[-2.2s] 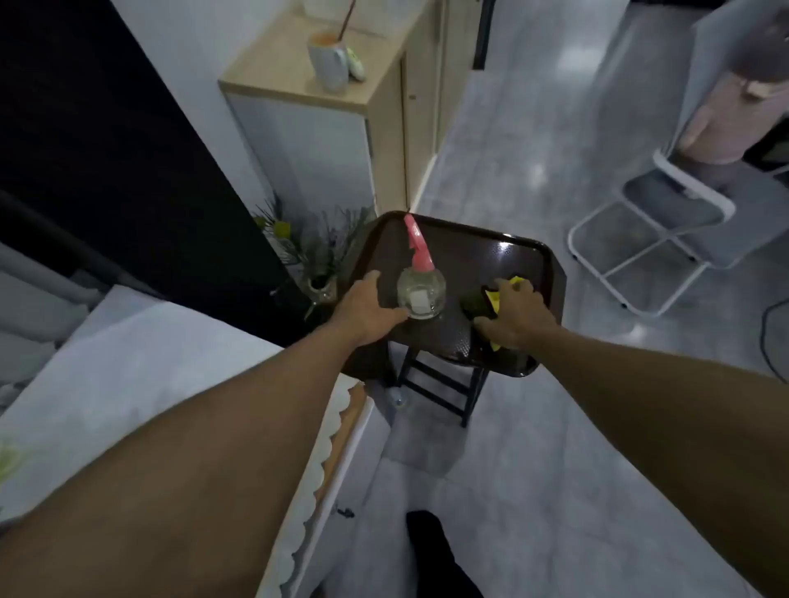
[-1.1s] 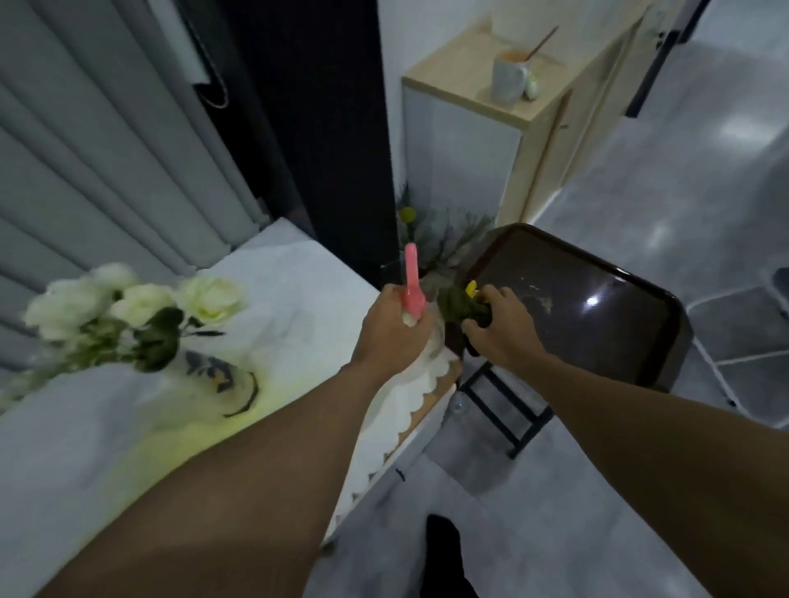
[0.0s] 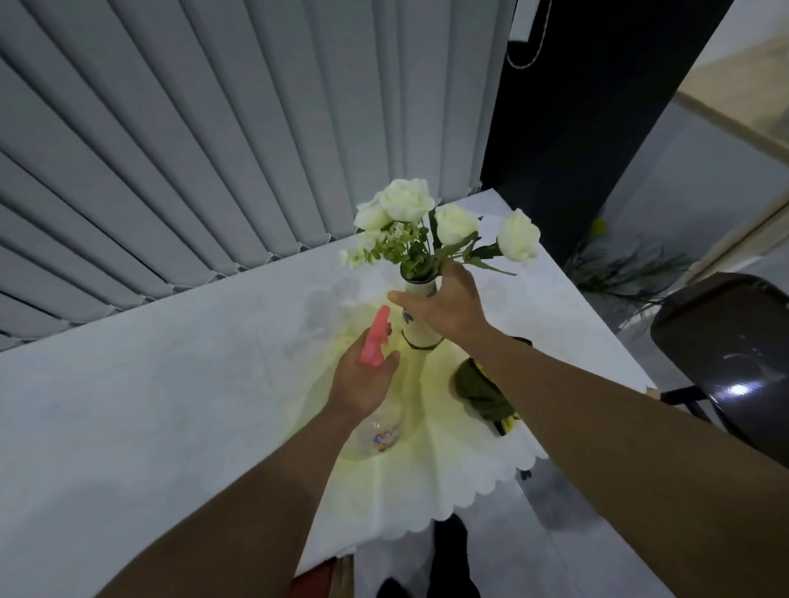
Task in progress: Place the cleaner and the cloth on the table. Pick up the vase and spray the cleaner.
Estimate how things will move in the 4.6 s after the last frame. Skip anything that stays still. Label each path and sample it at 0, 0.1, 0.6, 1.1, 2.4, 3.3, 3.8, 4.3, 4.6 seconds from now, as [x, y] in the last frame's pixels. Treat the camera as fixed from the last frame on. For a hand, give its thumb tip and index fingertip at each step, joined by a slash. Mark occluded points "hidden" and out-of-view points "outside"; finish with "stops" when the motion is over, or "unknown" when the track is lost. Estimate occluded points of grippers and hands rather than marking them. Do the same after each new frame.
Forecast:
clear spray bottle with pink nozzle: [377, 401] [377, 398] [380, 389] [378, 393] [373, 427] [370, 432] [371, 402] [372, 432] [367, 438]
left hand: [396, 352]/[385, 307] [397, 345]/[389, 308] [404, 320]/[409, 300] [403, 315]/[405, 300] [404, 354]/[397, 352] [395, 355]/[393, 357] [405, 326]/[402, 320] [402, 357]/[397, 343] [398, 359]/[397, 351]
right hand: [393, 290]/[416, 281] [389, 281]/[417, 284] [395, 279]/[406, 259] [400, 273]/[417, 250] [413, 275]/[429, 249] [402, 273]/[422, 252] [394, 278]/[413, 253] [395, 279]/[413, 257] [408, 280]/[422, 265]

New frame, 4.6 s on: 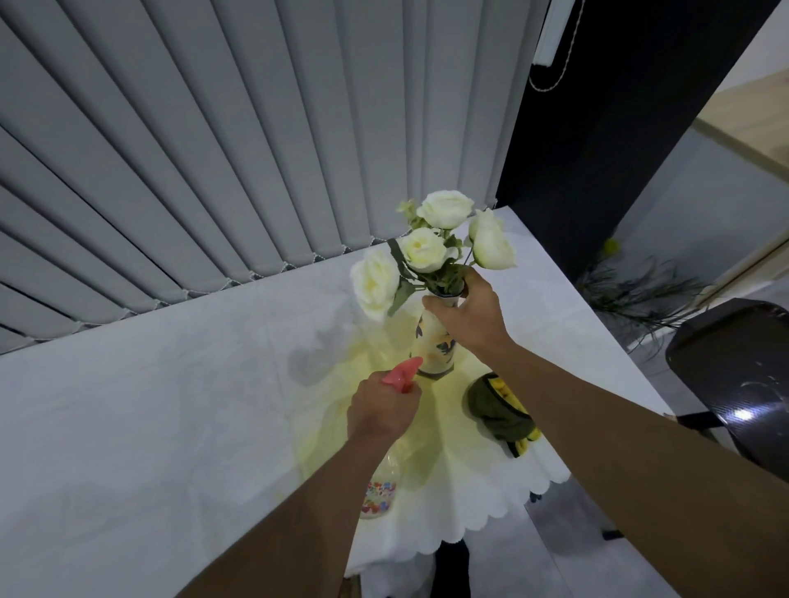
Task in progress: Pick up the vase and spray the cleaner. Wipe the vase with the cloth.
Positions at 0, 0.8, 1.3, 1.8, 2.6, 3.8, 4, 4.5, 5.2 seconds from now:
clear spray bottle with pink nozzle: [383, 461] [338, 389] [313, 361] stops
yellow and dark green cloth: [502, 411] [502, 411] [502, 411] [510, 392] [457, 315] [453, 358] [450, 331] [453, 354] [452, 347]
blue-patterned vase with white roses: [435, 333] [436, 336] [438, 336] [440, 329] [435, 317] [434, 318] [436, 324] [444, 320] [446, 321]
left hand: [413, 378]/[412, 369] [352, 361]/[288, 365] [441, 319]/[425, 311] [456, 281]/[428, 284] [458, 273]/[440, 275] [452, 278]/[434, 277] [471, 269]/[457, 272] [449, 287]/[438, 274] [467, 283]/[451, 278]
right hand: [427, 298]/[441, 284] [421, 304]/[436, 287] [421, 313]/[437, 292] [488, 400]/[513, 383] [443, 319]/[450, 321] [437, 355]/[448, 358] [427, 312]/[437, 315] [431, 339]/[449, 343] [427, 312]/[443, 307]

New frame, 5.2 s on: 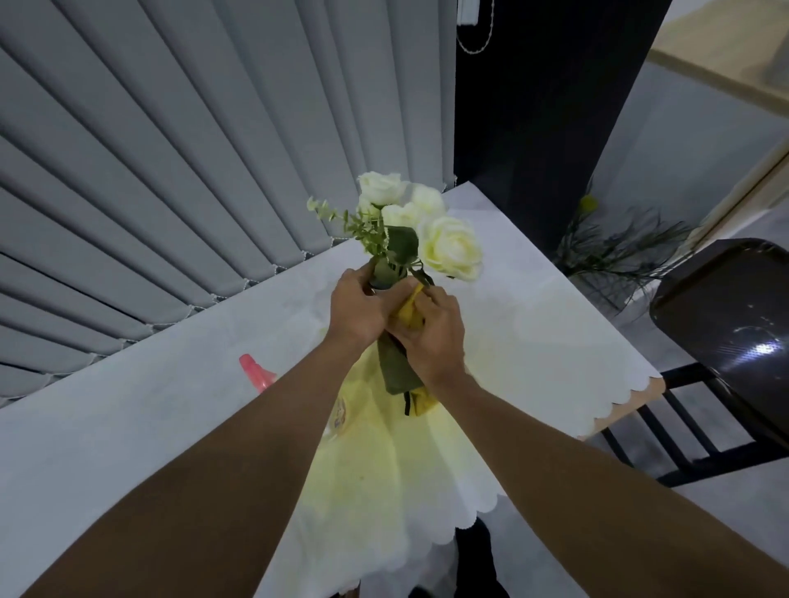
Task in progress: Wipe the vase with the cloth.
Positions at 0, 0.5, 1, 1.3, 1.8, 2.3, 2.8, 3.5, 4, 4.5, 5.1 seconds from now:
yellow and dark green cloth: [406, 349] [413, 370] [409, 363] [417, 370] [413, 364] [409, 362] [418, 378] [421, 379] [408, 354] [412, 370] [422, 382]
blue-patterned vase with white roses: [399, 321] [405, 325] [399, 319] [405, 326] [404, 319] [405, 319] [405, 331] [411, 332] [402, 328] [411, 331] [411, 338]
left hand: [414, 278]/[400, 274] [414, 273]/[397, 278] [398, 275]/[393, 278] [410, 280]/[400, 279] [424, 276]/[403, 282] [416, 292]/[393, 284] [412, 284]/[401, 285] [416, 291]/[405, 294] [422, 293]/[406, 284] [435, 291]/[401, 282] [431, 295]/[398, 282]
right hand: [380, 314]/[400, 304] [395, 365]/[430, 364] [387, 352]/[422, 349] [400, 377]/[432, 358] [387, 356]/[426, 343] [390, 346]/[417, 338] [398, 379]/[435, 370] [399, 380]/[433, 369] [388, 331]/[416, 321] [397, 356]/[425, 343] [409, 381]/[438, 366]

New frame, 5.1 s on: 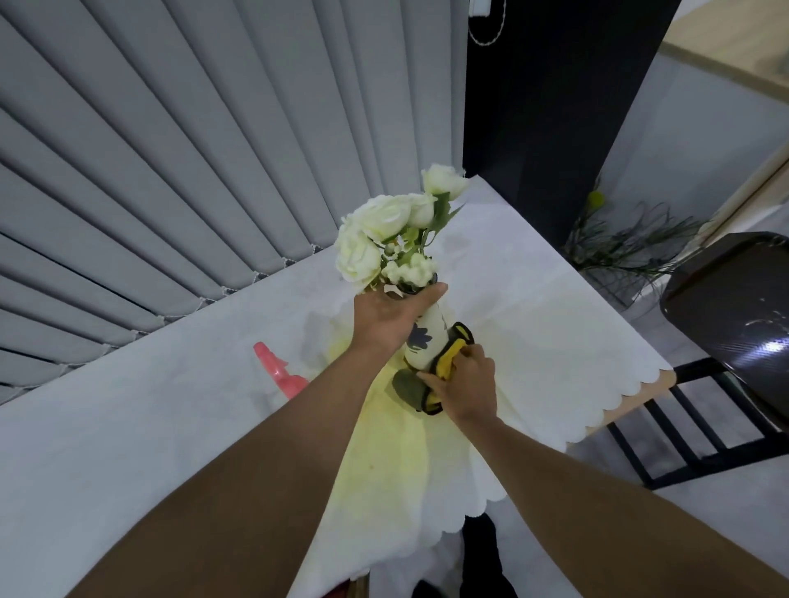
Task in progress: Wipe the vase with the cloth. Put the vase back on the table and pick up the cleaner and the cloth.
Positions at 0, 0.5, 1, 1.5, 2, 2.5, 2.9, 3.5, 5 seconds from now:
clear spray bottle with pink nozzle: [295, 387] [295, 387] [295, 387] [295, 387] [295, 387] [295, 387] [295, 387] [293, 430] outside
yellow and dark green cloth: [433, 372] [459, 396] [445, 381] [432, 374] [432, 387] [433, 385] [434, 385] [430, 388] outside
blue-patterned vase with white roses: [422, 329] [416, 329] [414, 328] [424, 328] [404, 327] [382, 331] [373, 327] [373, 327] hidden
left hand: [443, 285]/[409, 274] [423, 305]/[400, 300] [415, 309]/[411, 305] [436, 301]/[421, 283] [403, 297]/[369, 291] [403, 296]/[375, 309] [383, 421]/[370, 441] [321, 380]/[311, 368] outside
right hand: [419, 373]/[448, 359] [470, 393]/[477, 382] [449, 356]/[455, 364] [433, 364]/[448, 371] [446, 389]/[457, 382] [439, 398]/[454, 381] [445, 397]/[454, 381] [459, 394]/[453, 381] outside

